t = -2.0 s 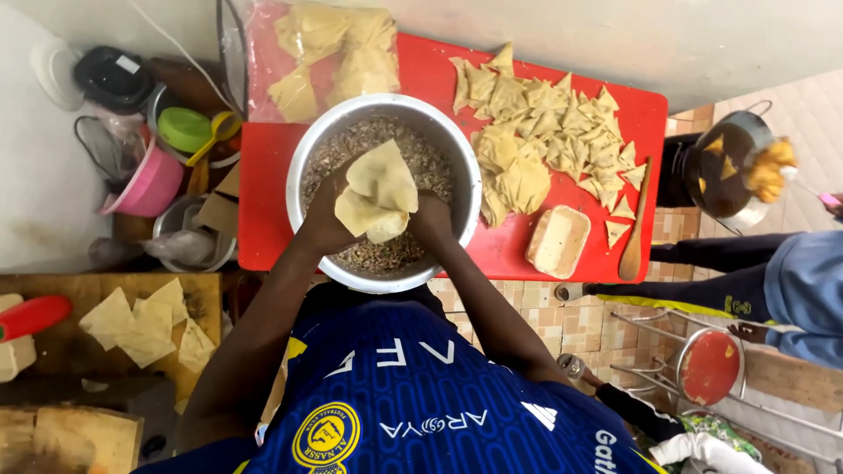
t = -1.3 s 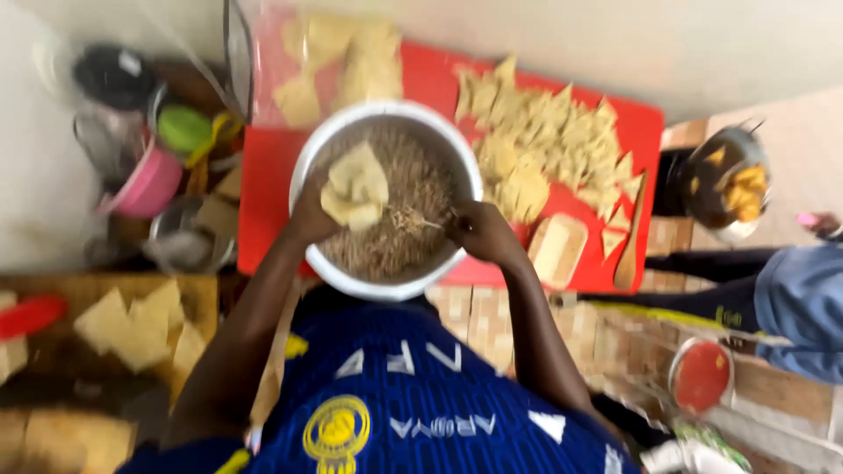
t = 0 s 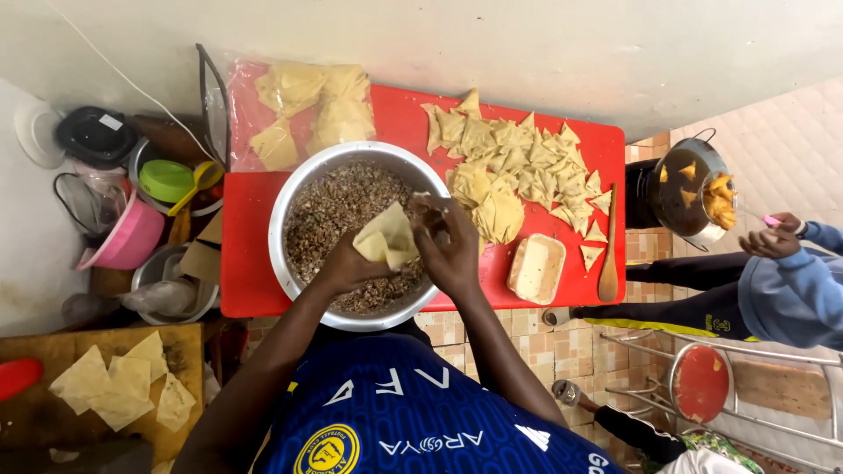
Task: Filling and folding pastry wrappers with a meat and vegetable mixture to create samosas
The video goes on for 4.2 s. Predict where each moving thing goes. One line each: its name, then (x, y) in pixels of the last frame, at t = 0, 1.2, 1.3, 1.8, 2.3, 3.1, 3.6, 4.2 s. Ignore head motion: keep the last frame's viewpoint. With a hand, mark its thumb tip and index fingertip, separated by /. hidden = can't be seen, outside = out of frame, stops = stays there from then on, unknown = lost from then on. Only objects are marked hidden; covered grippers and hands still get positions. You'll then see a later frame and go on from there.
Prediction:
pastry wrapper folded into a samosa: (387, 237) (392, 243) (396, 242) (456, 236) (485, 214) (480, 239) (435, 212) (476, 230)
left hand: (394, 275)/(390, 244) (412, 280)/(428, 243) (418, 271)/(435, 235) (453, 233)/(455, 224) (479, 217)/(481, 204) (478, 253)/(487, 220) (429, 210)/(432, 209) (484, 246)/(481, 210)
right hand: (418, 221)/(419, 201) (412, 256)/(407, 240) (408, 261)/(409, 241) (493, 243)/(504, 238) (511, 293)/(522, 281) (555, 254)/(574, 249) (433, 243)/(453, 231) (475, 249)/(502, 224)

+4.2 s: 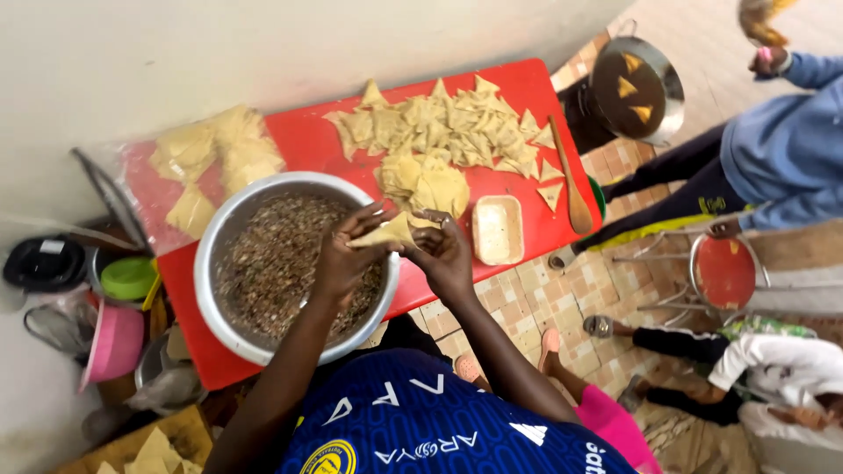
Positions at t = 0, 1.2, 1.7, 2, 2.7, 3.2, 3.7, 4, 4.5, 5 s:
pastry wrapper folded into a samosa: hidden hidden (377, 195) (326, 236) (264, 296) (235, 281) (290, 265) (298, 267) (270, 271) (279, 266)
metal spoon: hidden hidden (338, 274) (336, 283) (333, 302) (331, 312) (306, 260) (303, 269) (312, 264) (309, 297)
left hand: (398, 247)/(387, 210) (391, 195)/(392, 190) (376, 213)/(380, 193) (335, 239)/(326, 215) (282, 324)/(265, 269) (264, 307)/(237, 268) (308, 295)/(284, 246) (312, 296)/(297, 251) (288, 297)/(274, 260) (312, 287)/(294, 269)
right hand: (399, 249)/(419, 214) (465, 173)/(468, 158) (398, 203)/(404, 181) (336, 241)/(339, 208) (348, 285)/(349, 281) (350, 305)/(349, 299) (327, 264)/(330, 262) (333, 273)/(337, 275) (340, 269)/(338, 270) (289, 253)/(292, 231)

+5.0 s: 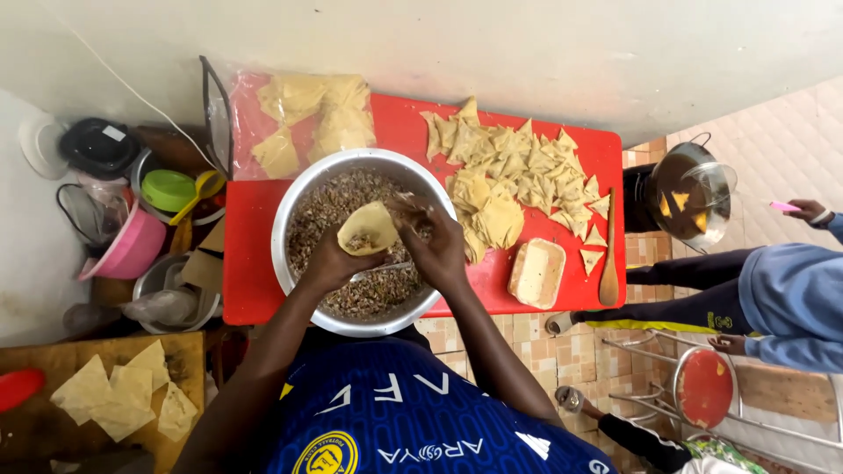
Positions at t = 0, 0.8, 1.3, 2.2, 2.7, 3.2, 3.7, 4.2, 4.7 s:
pastry wrapper folded into a samosa: (367, 230) (401, 230) (423, 246) (484, 225) (460, 245) (474, 254) (489, 245) (514, 149) hidden
left hand: (392, 260)/(378, 238) (410, 244)/(414, 233) (445, 290)/(457, 254) (482, 233)/(481, 218) (456, 252)/(466, 229) (482, 267)/(487, 237) (502, 269)/(500, 227) (518, 165)/(510, 156) (494, 169)/(487, 153)
right hand: (395, 222)/(405, 203) (417, 239)/(434, 215) (440, 257)/(433, 246) (513, 300)/(525, 288) (508, 283)/(529, 285) (483, 277)/(506, 246) (480, 261)/(506, 242) (553, 268)/(565, 263) (485, 238)/(490, 223)

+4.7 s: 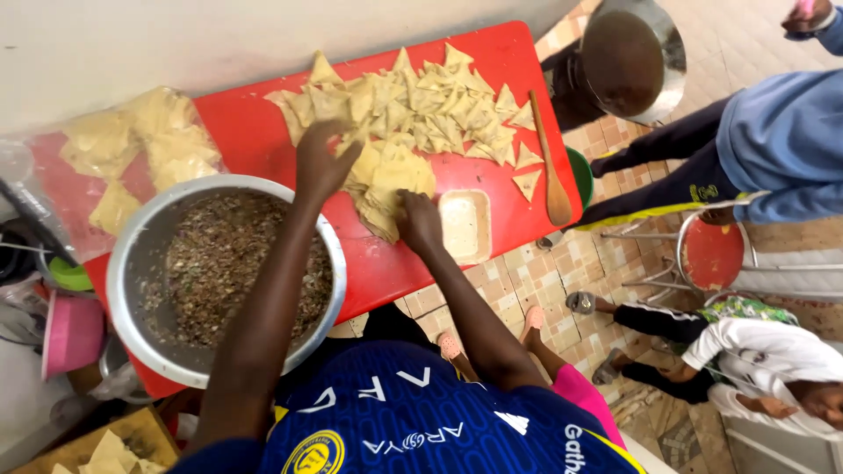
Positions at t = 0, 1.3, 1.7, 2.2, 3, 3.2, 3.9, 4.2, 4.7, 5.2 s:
pastry wrapper folded into a samosa: hidden (270, 256) (213, 313) (199, 320) (162, 314) (161, 309) (209, 295) (226, 293) (196, 296) (207, 285)
metal spoon: (224, 344) (224, 344) hidden hidden hidden (267, 319) (199, 305) (217, 306) (235, 297) hidden
left hand: (360, 142)/(346, 126) (264, 272)/(246, 251) (242, 329)/(207, 283) (261, 328)/(239, 285) (192, 348)/(168, 289) (192, 344)/(167, 290) (235, 321)/(219, 266) (244, 322)/(213, 258) (216, 326)/(183, 268) (234, 304)/(226, 275)
right hand: (398, 213)/(397, 194) (273, 253)/(277, 226) (215, 276)/(197, 264) (135, 303)/(127, 281) (286, 291)/(292, 288) (283, 303)/(290, 296) (244, 297)/(245, 288) (263, 301)/(275, 293) (271, 288)/(271, 289) (212, 279)/(208, 259)

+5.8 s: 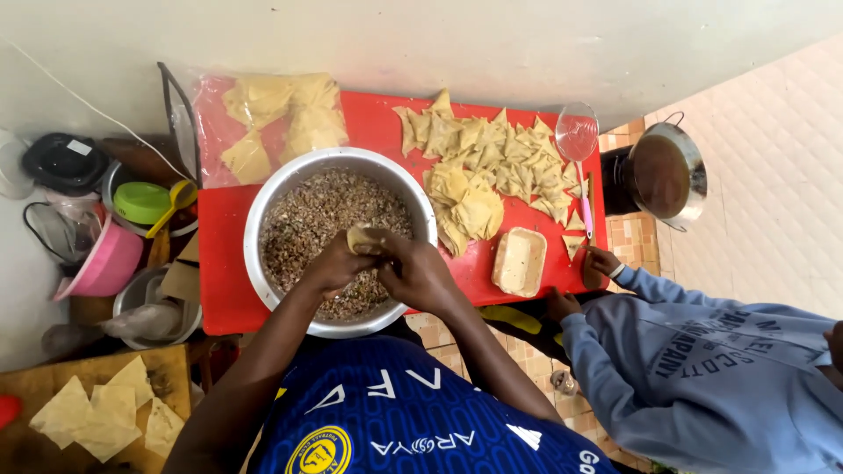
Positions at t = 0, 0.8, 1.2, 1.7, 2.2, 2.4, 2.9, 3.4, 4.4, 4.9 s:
pastry wrapper folded into a samosa: (365, 240) (444, 234) (439, 229) (446, 222) (455, 248) (427, 227) (470, 237) hidden hidden hidden
pastry wrapper pocket: hidden hidden hidden hidden hidden hidden hidden hidden (458, 172) (398, 220)
left hand: (389, 262)/(390, 243) (456, 233)/(451, 220) (443, 229)/(441, 220) (455, 227)/(454, 213) (455, 263)/(454, 228) (422, 228)/(423, 217) (474, 257)/(467, 249) (535, 162)/(541, 146) (440, 223)/(436, 197) (381, 219)/(372, 209)
right hand: (387, 269)/(367, 237) (447, 248)/(458, 231) (501, 287)/(511, 275) (494, 273)/(514, 275) (476, 273)/(490, 246) (424, 256)/(440, 234) (469, 254)/(491, 237) (514, 259)/(521, 249) (474, 198)/(485, 185) (407, 220)/(417, 198)

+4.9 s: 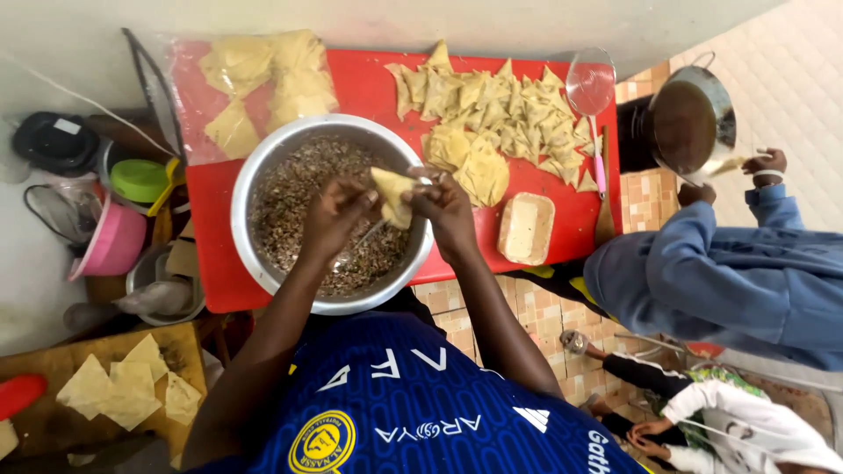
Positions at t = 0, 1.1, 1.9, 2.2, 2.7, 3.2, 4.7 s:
pastry wrapper pocket: (394, 195) (364, 192) (369, 201) (366, 193) (370, 192) (374, 191) (362, 202)
left hand: (375, 196)/(365, 185) (364, 213)/(342, 164) (353, 201)/(353, 197) (358, 202)/(357, 199) (351, 196)/(353, 194) (348, 197)/(351, 198) (358, 201)/(354, 197)
right hand: (404, 195)/(413, 169) (371, 207)/(379, 187) (381, 198)/(391, 183) (362, 210)/(382, 190) (379, 192)/(395, 178) (384, 189)/(401, 174) (360, 220)/(380, 191)

